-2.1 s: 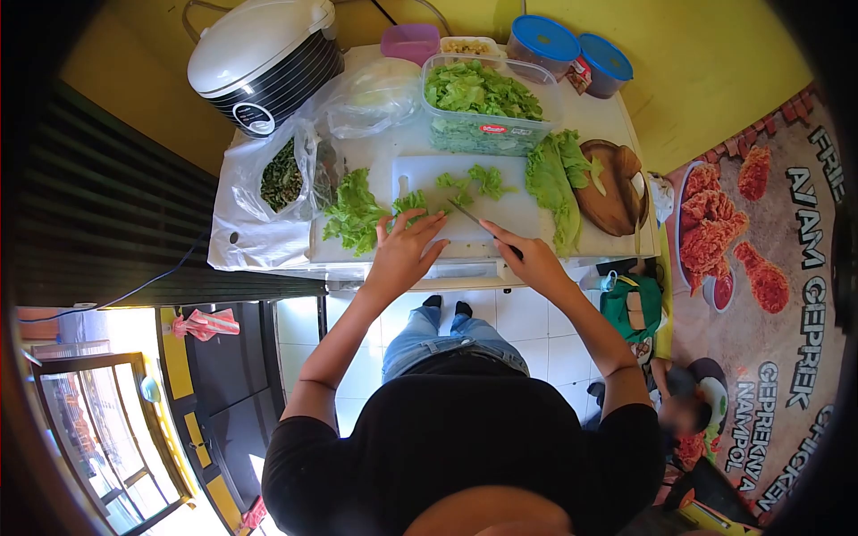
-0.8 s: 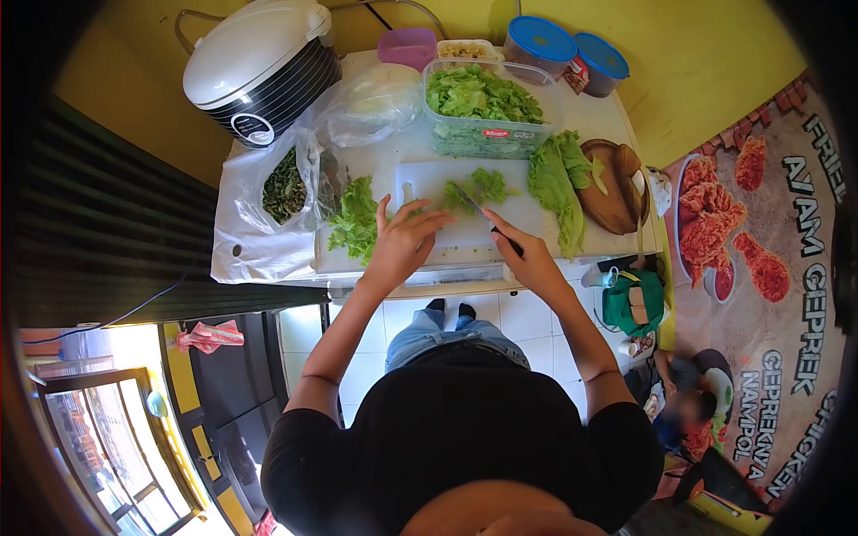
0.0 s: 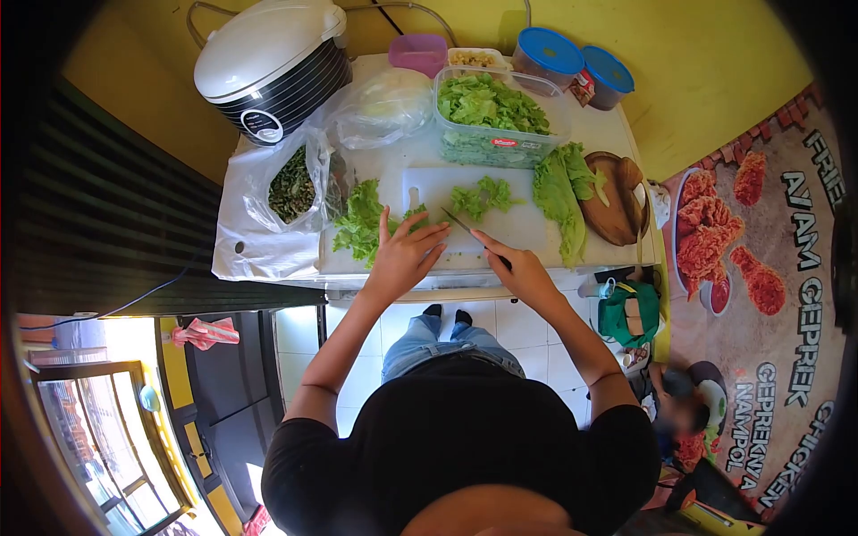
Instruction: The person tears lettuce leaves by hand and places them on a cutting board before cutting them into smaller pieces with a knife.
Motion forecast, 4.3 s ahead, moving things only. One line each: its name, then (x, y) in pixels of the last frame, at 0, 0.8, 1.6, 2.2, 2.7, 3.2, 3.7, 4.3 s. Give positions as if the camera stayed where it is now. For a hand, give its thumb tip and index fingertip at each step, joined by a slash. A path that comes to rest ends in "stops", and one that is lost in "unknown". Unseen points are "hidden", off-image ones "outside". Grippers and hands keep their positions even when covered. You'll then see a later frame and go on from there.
black-handled knife: (476, 237) (473, 240) (476, 235) (547, 226) (557, 239) (554, 233) (545, 222) (538, 208)
chopped lettuce pieces: (483, 197) (483, 197) (483, 197) (486, 198) (492, 200) (510, 204) (528, 159) hidden
left hand: (441, 249)/(448, 232) (444, 263)/(445, 236) (444, 262)/(444, 236) (459, 222)/(465, 202) (495, 235)/(493, 170) (524, 225)/(520, 209) (556, 166)/(528, 150) (516, 135)/(520, 87)
right hand: (487, 256)/(475, 229) (487, 260)/(473, 232) (486, 259)/(476, 230) (548, 249)/(547, 222) (558, 253)/(558, 227) (556, 250)/(555, 225) (546, 240)/(545, 215) (540, 228)/(538, 204)

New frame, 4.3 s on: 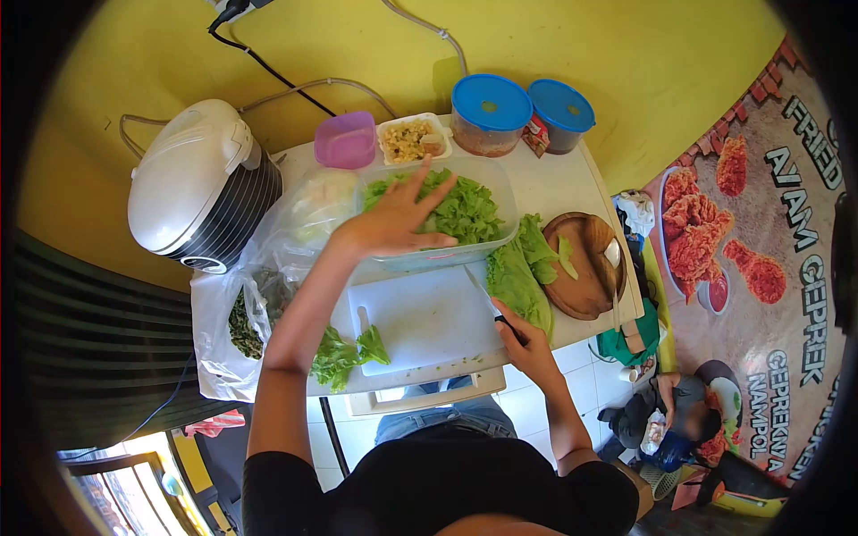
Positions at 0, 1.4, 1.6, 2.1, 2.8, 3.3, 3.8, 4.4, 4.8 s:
black-handled knife: (493, 307) (464, 336) (456, 338) (438, 346) (436, 350) (440, 350) (463, 366) (466, 352) (456, 335)
small lettuce leaf piece: (371, 346) (369, 356) (390, 324) (413, 323) (412, 326) (412, 326) (417, 331) (426, 321) (419, 319)
left hand: (452, 243)/(451, 176) (365, 366)/(369, 355) (381, 342)/(388, 329) (406, 356)/(417, 339) (413, 364)/(414, 342) (411, 363)/(413, 341) (399, 363)/(399, 343) (432, 351)/(427, 322) (432, 361)/(425, 329)
right hand: (497, 330)/(493, 302) (470, 357)/(463, 328) (462, 359)/(454, 330) (448, 365)/(437, 335) (446, 367)/(431, 340) (453, 373)/(440, 347) (473, 385)/(462, 359) (473, 368)/(468, 340) (463, 354)/(455, 326)

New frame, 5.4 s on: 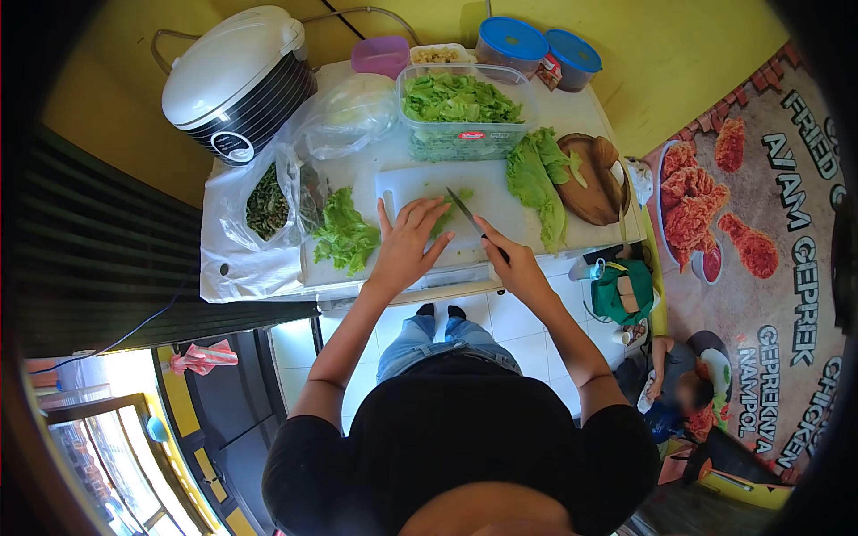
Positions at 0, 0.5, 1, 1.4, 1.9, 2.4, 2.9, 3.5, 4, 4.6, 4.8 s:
black-handled knife: (477, 225) (462, 220) (480, 232) (474, 228) (459, 243) (448, 234) (477, 230) (516, 214) (504, 210) stops
small lettuce leaf piece: (446, 212) (445, 208) (444, 212) (449, 211) (448, 208) (444, 207) (444, 209) (470, 198) (509, 84) hidden hidden
left hand: (450, 235)/(446, 206) (442, 238)/(439, 215) (436, 235)/(435, 207) (421, 249)/(424, 231) (433, 250)/(428, 224) (428, 254)/(424, 229) (432, 250)/(418, 206) (488, 209)/(477, 202) (530, 90)/(498, 94) (495, 130)/(501, 114) (491, 134)/(498, 123)
right hand: (486, 245)/(479, 215) (472, 244)/(461, 213) (488, 253)/(480, 224) (480, 243)/(471, 215) (468, 262)/(457, 232) (460, 258)/(449, 229) (483, 251)/(475, 220) (519, 234)/(515, 205) (507, 230)/(503, 203) stops

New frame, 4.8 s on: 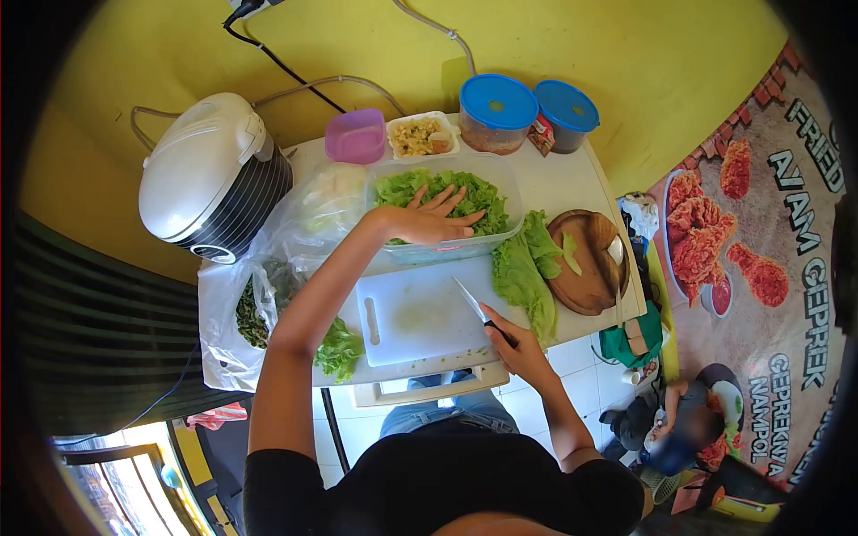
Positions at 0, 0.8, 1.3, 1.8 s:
black-handled knife: (484, 315) (464, 329) (457, 341) (480, 334)
large frilly lettuce leaf: (339, 348) (339, 348) (323, 340) (399, 317)
left hand: (471, 239)/(482, 215) (302, 368)/(325, 360) (349, 367)/(344, 355) (422, 355)/(426, 345)
right hand: (489, 335)/(482, 308) (470, 351)/(467, 322) (461, 360)/(456, 332) (481, 354)/(480, 322)

